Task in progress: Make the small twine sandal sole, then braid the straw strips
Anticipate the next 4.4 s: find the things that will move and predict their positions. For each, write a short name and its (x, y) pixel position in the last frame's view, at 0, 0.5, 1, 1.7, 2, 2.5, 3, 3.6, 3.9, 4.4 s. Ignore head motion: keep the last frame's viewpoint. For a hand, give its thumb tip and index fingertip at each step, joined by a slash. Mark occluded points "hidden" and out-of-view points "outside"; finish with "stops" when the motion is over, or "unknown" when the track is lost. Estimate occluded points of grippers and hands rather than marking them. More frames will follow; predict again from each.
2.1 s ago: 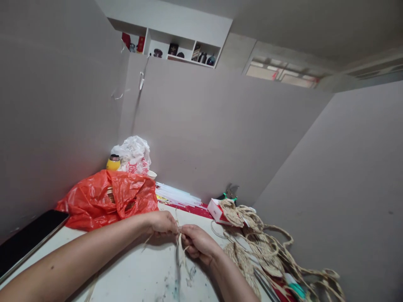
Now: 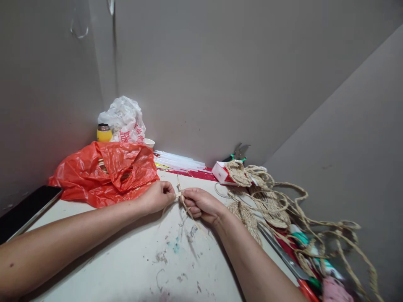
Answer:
thin pale straw strip: (165, 211) (142, 226) (132, 225) (141, 224) (162, 254) (175, 256) (186, 246) (186, 240) (186, 239) (189, 254)
right hand: (180, 193)/(188, 198) (178, 192)/(187, 198) (178, 193)/(183, 200) (175, 198)/(177, 203) (172, 195)/(180, 201) (175, 199)/(184, 201) (176, 203)/(184, 205) (181, 204)/(184, 211) (181, 204)/(185, 212) (174, 219)/(177, 229)

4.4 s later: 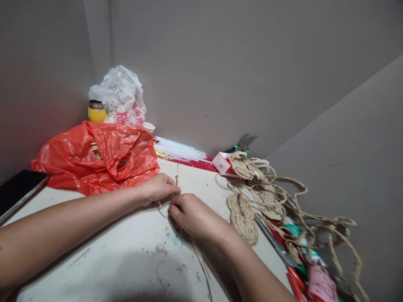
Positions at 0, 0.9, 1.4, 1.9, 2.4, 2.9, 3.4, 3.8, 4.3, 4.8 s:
thin pale straw strip: (200, 260) (218, 235) (215, 241) (210, 241) (214, 243) hidden hidden hidden (143, 228) (142, 225)
right hand: (175, 210)/(178, 222) (177, 186)/(184, 197) (175, 193)/(179, 201) (174, 190)/(183, 198) (176, 192)/(179, 197) (175, 196)/(177, 203) (178, 196)/(186, 205) (175, 208)/(178, 219) (183, 188)/(185, 197) (170, 188)/(177, 200)

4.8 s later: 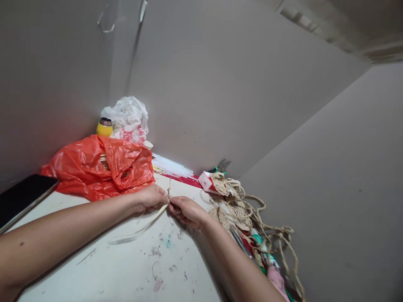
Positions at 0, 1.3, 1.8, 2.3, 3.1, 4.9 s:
thin pale straw strip: (142, 229) (162, 232) (163, 230) (163, 231) (162, 231) (166, 240)
wide tan straw strip: hidden hidden hidden hidden (110, 156) (135, 179)
left hand: (174, 202)/(165, 204) (141, 164)/(142, 158) unknown

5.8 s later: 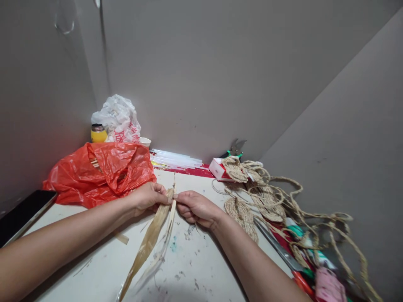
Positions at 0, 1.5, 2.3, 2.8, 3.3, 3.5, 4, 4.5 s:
thin pale straw strip: (165, 245) (170, 249) (173, 247) (164, 245) (162, 241) (163, 245) (169, 249) (168, 251)
wide tan straw strip: (149, 242) (152, 246) (150, 232) (147, 239) (150, 238) (151, 238) (156, 243) (54, 143)
left hand: (174, 202)/(165, 198) (173, 203)/(168, 202) (168, 190)/(162, 194) (166, 199)/(165, 197) (165, 197)/(162, 198) (170, 196)/(164, 198) (173, 197)/(165, 199) (79, 98)/(75, 106)
right hand: (172, 197)/(186, 205) (169, 199)/(182, 206) (172, 195)/(178, 204) (170, 197)/(176, 205) (171, 198)/(181, 204) (169, 201)/(180, 205) (168, 201)/(180, 207) (168, 203)/(177, 208)

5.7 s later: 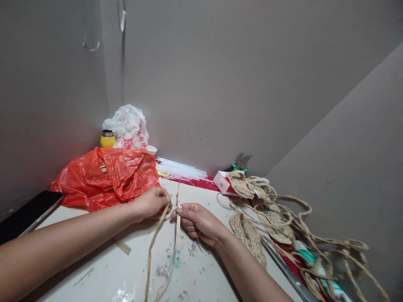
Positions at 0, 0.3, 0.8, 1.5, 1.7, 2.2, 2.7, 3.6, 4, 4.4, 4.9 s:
thin pale straw strip: (174, 256) (173, 255) (180, 245) (201, 232) (203, 232) (183, 230) (155, 244) (157, 239) (169, 246) (169, 250) (170, 244)
wide tan straw strip: (151, 247) (145, 251) (145, 250) (143, 250) (144, 248) (143, 248) (143, 250) (141, 244) (142, 246) (142, 249) (139, 247)
left hand: (176, 200)/(171, 202) (177, 206)/(174, 208) (174, 206)/(175, 211) (176, 207)/(173, 206) (173, 208)/(172, 208) (170, 207)/(176, 206) (169, 209)/(173, 212) (173, 206)/(172, 208) (175, 206)/(173, 208) (170, 199)/(170, 206) (177, 206)/(172, 207)
right hand: (176, 209)/(175, 217) (175, 208)/(175, 219) (178, 207)/(186, 217) (181, 210)/(188, 217) (179, 208)/(186, 216) (177, 209)/(185, 217) (173, 210)/(180, 224) (175, 208)/(183, 214) (176, 209)/(186, 214) (176, 210)/(186, 215) (176, 211)/(183, 216)

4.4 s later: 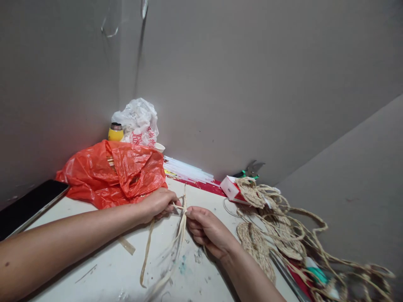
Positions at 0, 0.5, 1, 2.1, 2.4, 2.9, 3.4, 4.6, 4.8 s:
thin pale straw strip: (176, 253) (177, 247) (171, 249) (150, 231) (159, 245) (161, 253) (143, 257) (169, 256) (169, 257)
wide tan straw strip: (147, 249) (144, 246) (144, 248) (132, 239) (138, 250) (138, 256) (168, 273) (182, 271) (181, 273)
left hand: (178, 200)/(178, 207) (186, 208)/(180, 208) (181, 212)/(180, 211) (182, 208)/(183, 209) (181, 210)/(182, 209) (185, 216)/(187, 211) (189, 211)/(187, 218) (189, 217)/(185, 222) (189, 216)/(184, 221)
right hand: (185, 212)/(194, 218) (185, 213)/(191, 219) (181, 213)/(189, 222) (184, 210)/(186, 215) (185, 206)/(193, 216) (184, 209)/(193, 218) (187, 209)/(192, 222) (191, 215)/(196, 228) (182, 220)/(187, 238)

